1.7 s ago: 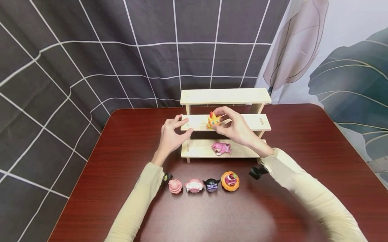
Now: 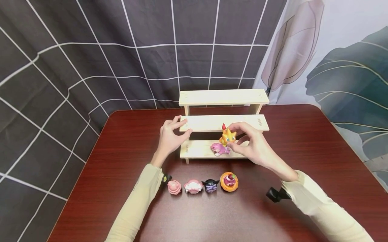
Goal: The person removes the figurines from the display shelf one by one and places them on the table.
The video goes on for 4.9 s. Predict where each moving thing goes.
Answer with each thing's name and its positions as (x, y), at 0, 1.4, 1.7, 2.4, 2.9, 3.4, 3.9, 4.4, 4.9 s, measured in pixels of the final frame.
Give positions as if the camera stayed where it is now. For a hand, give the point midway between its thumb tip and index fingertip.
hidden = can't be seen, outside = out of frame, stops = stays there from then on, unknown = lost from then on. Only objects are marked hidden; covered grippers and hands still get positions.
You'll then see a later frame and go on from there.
orange cat-like figurine with red-tipped tail: (228, 137) (242, 153) (244, 157) (247, 164) (249, 169) (250, 173) (251, 176) (250, 179) (249, 180)
right hand: (231, 139) (245, 155) (247, 160) (252, 167) (255, 172) (255, 175) (255, 179) (254, 181) (253, 182)

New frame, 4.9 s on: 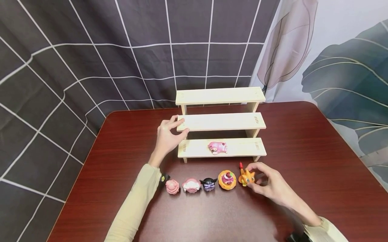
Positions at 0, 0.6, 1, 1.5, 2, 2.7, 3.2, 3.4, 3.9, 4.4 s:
right hand: (250, 179) (250, 180) (251, 181) (252, 173) (238, 151) (226, 146) (223, 147) stops

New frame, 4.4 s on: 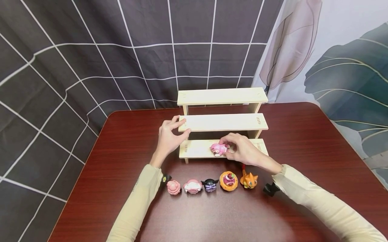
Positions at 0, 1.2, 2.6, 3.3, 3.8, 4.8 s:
pink lying bear figurine: (219, 149) (234, 152) (263, 163) (268, 170) (266, 174) (263, 176)
right hand: (225, 150) (242, 153) (269, 166) (274, 173) (271, 176) (268, 177)

